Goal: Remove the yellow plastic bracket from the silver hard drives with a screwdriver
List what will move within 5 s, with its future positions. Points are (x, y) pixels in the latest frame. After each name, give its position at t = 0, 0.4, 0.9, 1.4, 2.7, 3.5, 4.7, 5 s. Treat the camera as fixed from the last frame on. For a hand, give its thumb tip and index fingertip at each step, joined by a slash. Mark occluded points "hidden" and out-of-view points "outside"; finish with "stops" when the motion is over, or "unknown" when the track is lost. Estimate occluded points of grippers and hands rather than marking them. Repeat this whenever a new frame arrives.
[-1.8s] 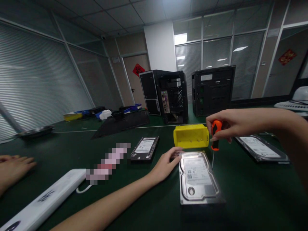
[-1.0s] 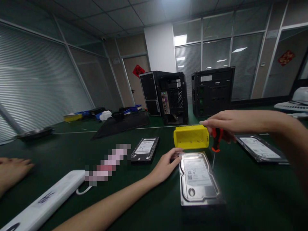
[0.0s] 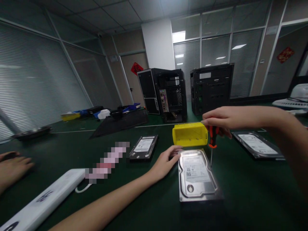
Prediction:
right hand: (207, 128)/(210, 133) (205, 129)/(207, 136) (203, 128)/(209, 134) (211, 134)/(212, 136) (208, 133)/(213, 136) (212, 137)/(210, 138) (212, 136)/(210, 137) (210, 135)/(211, 137)

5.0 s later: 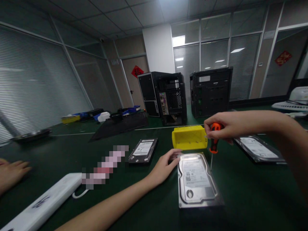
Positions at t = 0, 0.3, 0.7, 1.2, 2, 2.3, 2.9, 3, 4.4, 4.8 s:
right hand: (209, 139)/(211, 141) (210, 139)/(210, 141) (210, 139)/(211, 141) (209, 139)/(210, 141) (209, 137)/(210, 138) (209, 138)/(210, 138) (206, 136)/(210, 140) (206, 131)/(210, 138) (206, 132)/(211, 139) (205, 128)/(210, 137)

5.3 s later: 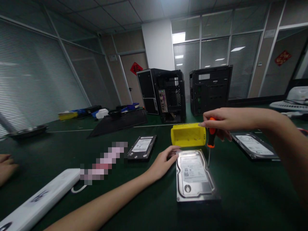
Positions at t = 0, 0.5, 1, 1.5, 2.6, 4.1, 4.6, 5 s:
orange and black screwdriver: (211, 141) (209, 141) (210, 142) (210, 142) (209, 141) (205, 141) stops
right hand: (205, 130)/(209, 132) (207, 136)/(205, 134) (204, 128)/(206, 136) (205, 133)/(206, 139) (203, 132)/(204, 135) (202, 122)/(196, 130) stops

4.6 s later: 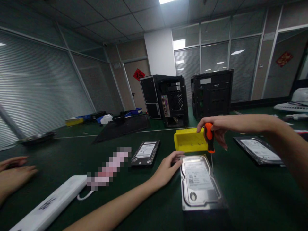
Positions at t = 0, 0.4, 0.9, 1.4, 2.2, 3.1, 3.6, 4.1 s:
right hand: (208, 129)/(200, 135) (206, 128)/(201, 136) (208, 130)/(206, 139) (209, 130)/(206, 139) (213, 141)/(207, 141) (213, 141)/(211, 140) (214, 141)/(213, 141) (215, 142)/(212, 143)

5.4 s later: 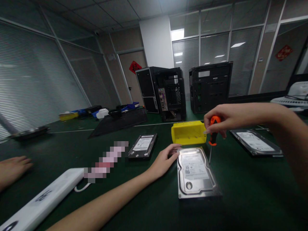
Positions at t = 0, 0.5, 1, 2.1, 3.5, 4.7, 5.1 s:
orange and black screwdriver: (213, 139) (214, 138) (213, 138) (200, 128) (214, 165) stops
right hand: (211, 137)/(209, 136) (215, 137)/(211, 135) (210, 132)/(211, 134) (207, 125)/(199, 128) (188, 142)/(186, 141) (196, 146)/(194, 144) (212, 165)/(207, 161)

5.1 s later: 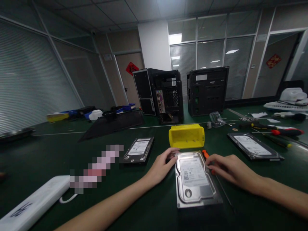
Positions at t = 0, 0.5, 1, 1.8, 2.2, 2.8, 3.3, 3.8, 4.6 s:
right hand: (212, 170)/(206, 167) (217, 177)/(210, 173) (235, 203)/(223, 199) (237, 208)/(221, 198) (237, 209)/(222, 201) (237, 208)/(222, 201) (235, 206)/(219, 198) (234, 205)/(220, 203) unknown

